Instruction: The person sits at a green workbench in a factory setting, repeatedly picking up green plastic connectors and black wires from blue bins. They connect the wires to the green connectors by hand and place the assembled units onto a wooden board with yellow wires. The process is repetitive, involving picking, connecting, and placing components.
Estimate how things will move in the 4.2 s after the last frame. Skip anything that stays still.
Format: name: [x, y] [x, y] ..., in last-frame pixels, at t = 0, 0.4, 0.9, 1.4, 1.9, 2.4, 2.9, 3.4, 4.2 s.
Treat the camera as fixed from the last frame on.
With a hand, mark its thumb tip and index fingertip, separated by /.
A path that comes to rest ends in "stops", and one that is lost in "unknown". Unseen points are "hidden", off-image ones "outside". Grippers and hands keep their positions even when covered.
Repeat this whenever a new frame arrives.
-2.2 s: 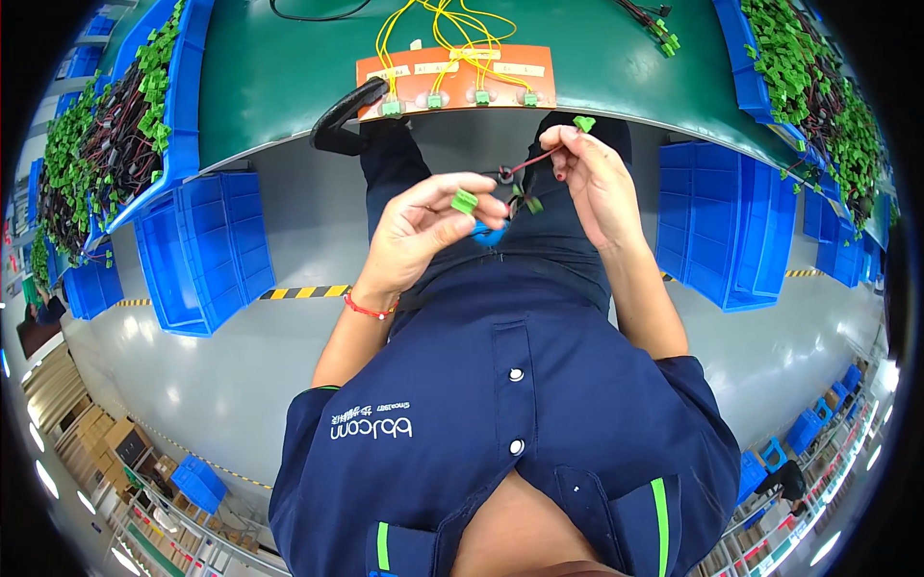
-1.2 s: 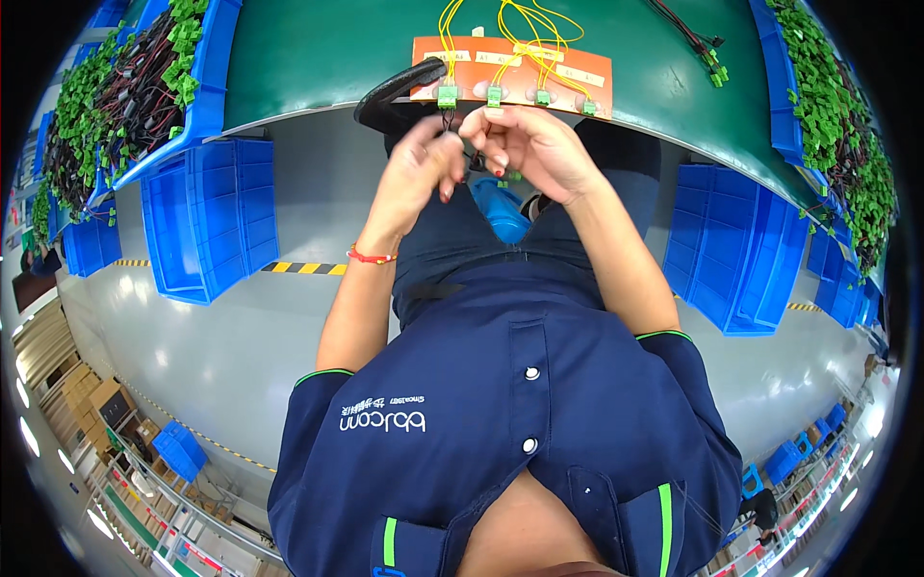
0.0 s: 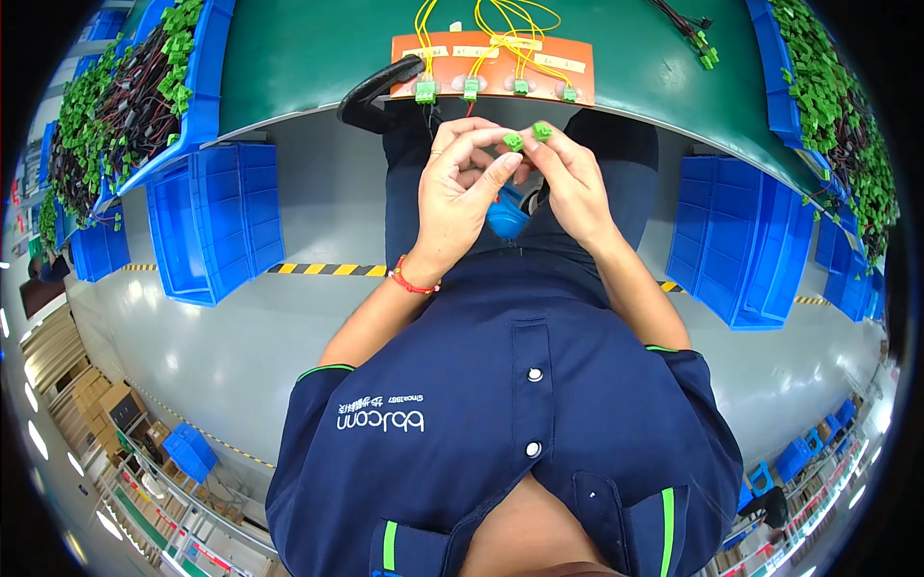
wire harness with green connectors: [484, 151] [467, 157] [478, 155] [471, 151] [484, 140] [479, 168] [478, 151] [494, 135] [477, 147]
left hand: [509, 156]/[509, 138] [417, 152]/[427, 136] [462, 149]/[475, 146] [470, 155]/[479, 152] [504, 179]/[511, 177] [516, 191]/[519, 191] [513, 160]/[515, 160] [529, 176]/[535, 151] [492, 162]/[512, 191]
right hand: [526, 141]/[509, 151] [540, 119]/[495, 124] [528, 121]/[509, 124] [533, 121]/[510, 121] [511, 180]/[518, 176] [507, 196]/[502, 200] [518, 157]/[502, 158] [561, 122]/[541, 114] [529, 213]/[516, 198]

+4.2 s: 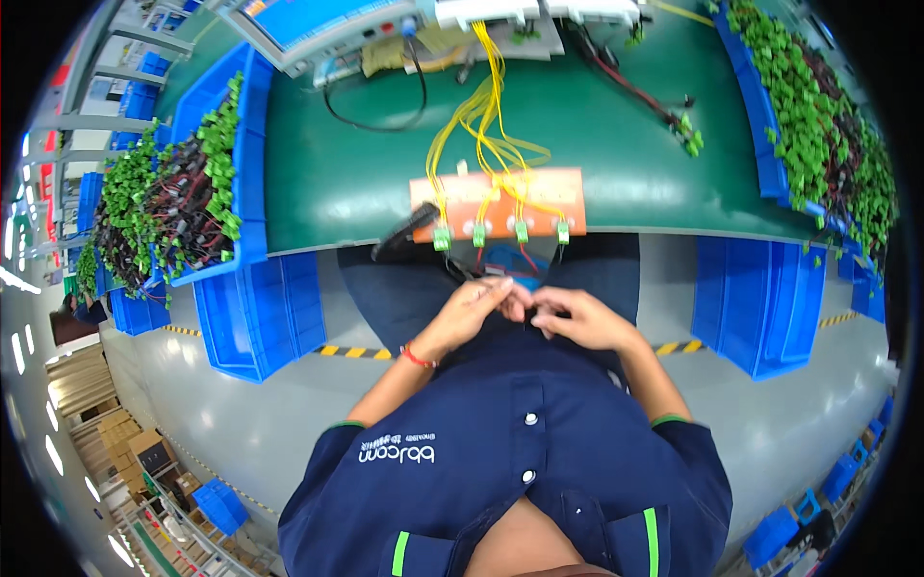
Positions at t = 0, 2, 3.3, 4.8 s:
wire harness with green connectors: [492, 268] [492, 268] [438, 298] [468, 300]
left hand: [504, 280]/[524, 302] [221, 549]/[200, 519] [467, 293]/[498, 304] [501, 290]/[521, 299]
right hand: [539, 321]/[528, 307] [515, 307]/[509, 285] [845, 152]/[843, 126] [853, 246]/[850, 226]

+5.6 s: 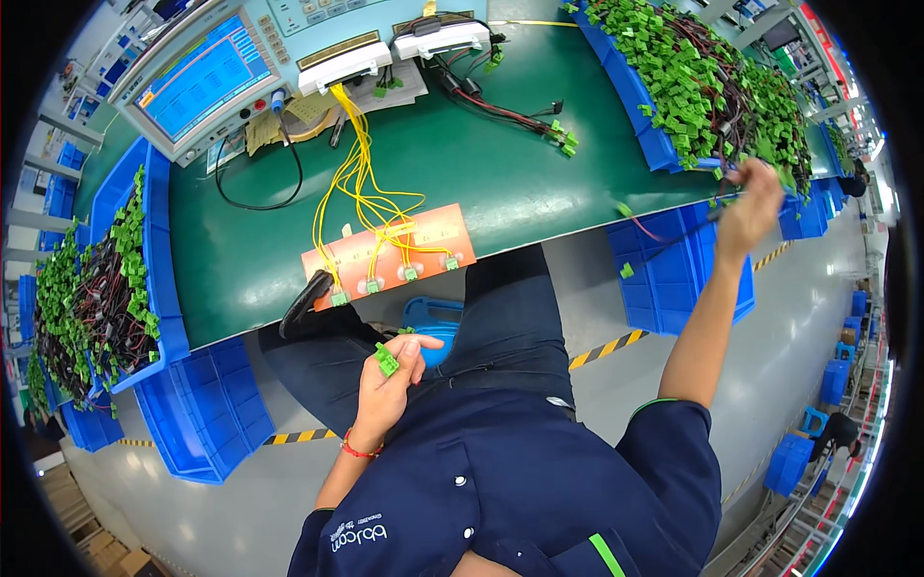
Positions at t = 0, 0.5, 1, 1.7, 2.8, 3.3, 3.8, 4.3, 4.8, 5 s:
wire harness with green connectors: [387, 358] [395, 361] [407, 355] [343, 363] [328, 339] [330, 330] [384, 344] [380, 377] [384, 371] [407, 341]
wire harness with green connectors: [710, 216] [745, 259] [440, 321] [379, 333] [388, 346] [386, 337] [413, 332] [418, 356] [425, 357] [428, 333]
left hand: [413, 340]/[437, 346] [423, 342]/[447, 348] [433, 331]/[440, 304] [355, 334]/[361, 327] [357, 324]/[366, 326] [356, 318]/[366, 323] [405, 338]/[415, 317] [393, 372]/[405, 358] [400, 346]/[410, 330] [424, 318]/[440, 308]
right hand: [764, 171]/[745, 163] [775, 259]/[758, 243] [443, 338]/[435, 326] [402, 319]/[385, 309] [387, 298]/[385, 329] [429, 337]/[421, 349] [423, 315]/[406, 329] [447, 306]/[434, 308] [439, 327]/[432, 325] [440, 334]/[439, 333]

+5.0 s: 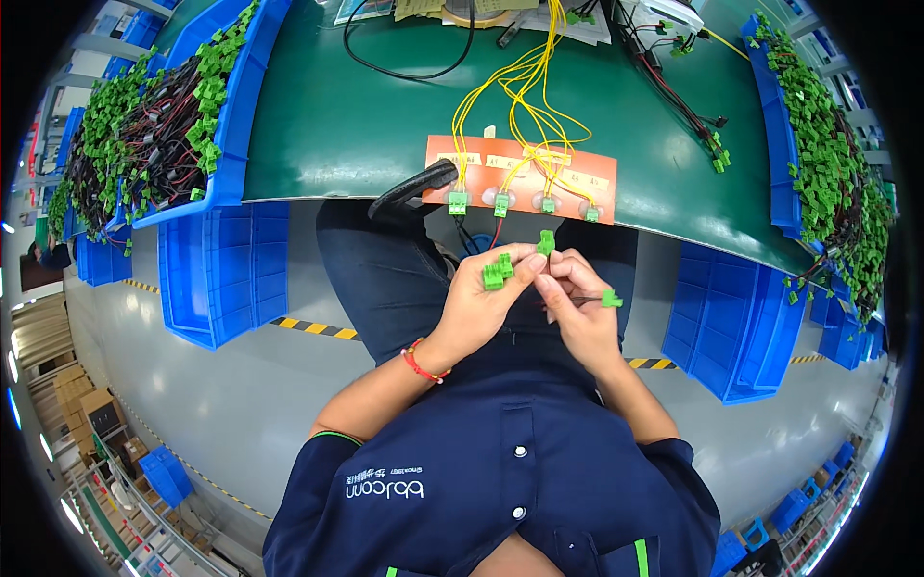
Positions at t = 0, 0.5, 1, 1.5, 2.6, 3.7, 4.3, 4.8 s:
wire harness with green connectors: [497, 273] [502, 246] [500, 240] [450, 281] [419, 274] [449, 307] [440, 285] [443, 289]
wire harness with green connectors: [528, 274] [537, 257] [539, 255] [512, 260] [499, 258] [511, 331] [457, 274] [461, 276]
wire harness with green connectors: hidden hidden hidden hidden hidden [830, 266] [841, 273] [888, 285]
left hand: [537, 257]/[551, 253] [542, 237]/[547, 248] [541, 229]/[546, 242] [487, 258]/[507, 252] [446, 263]/[463, 262] [495, 314]/[506, 320] [479, 271]/[505, 288] [487, 277]/[507, 291]
right hand: [539, 280]/[537, 278] [587, 263]/[570, 251] [587, 248]/[566, 267] [584, 233]/[567, 263] [551, 300]/[521, 311] [651, 314]/[645, 290] [847, 269]/[853, 256] unknown

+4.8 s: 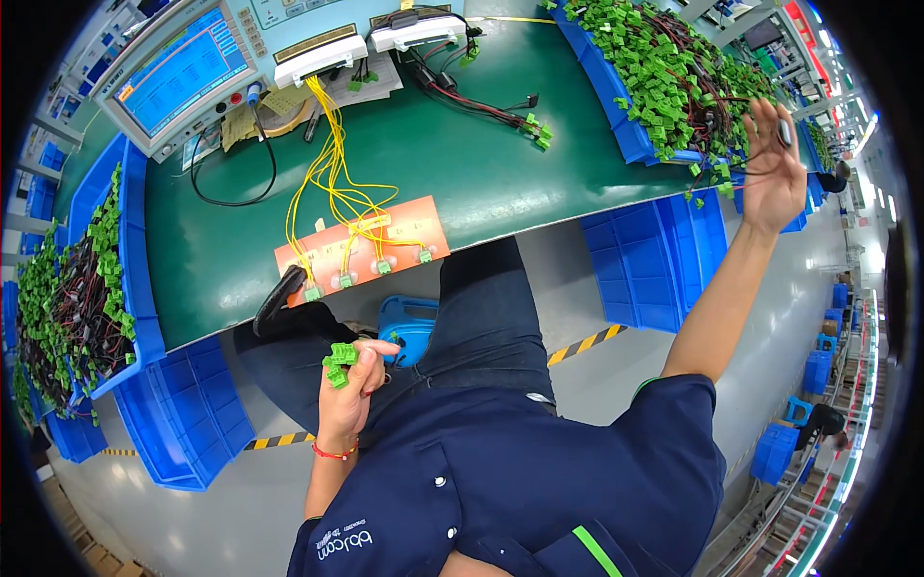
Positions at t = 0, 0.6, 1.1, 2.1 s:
wire harness with green connectors: [336, 371] [351, 369] [335, 364] [320, 381]
wire harness with green connectors: [346, 355] [358, 343] [336, 339] [316, 358]
wire harness with green connectors: [772, 140] [474, 300] [372, 354] [344, 351]
left hand: [366, 347]/[392, 350] [377, 336]/[401, 303] [352, 332]/[380, 332] [328, 341]/[345, 339]
right hand: [793, 150]/[783, 109] [484, 310]/[505, 306] [419, 360]/[418, 344] [360, 301]/[363, 327]

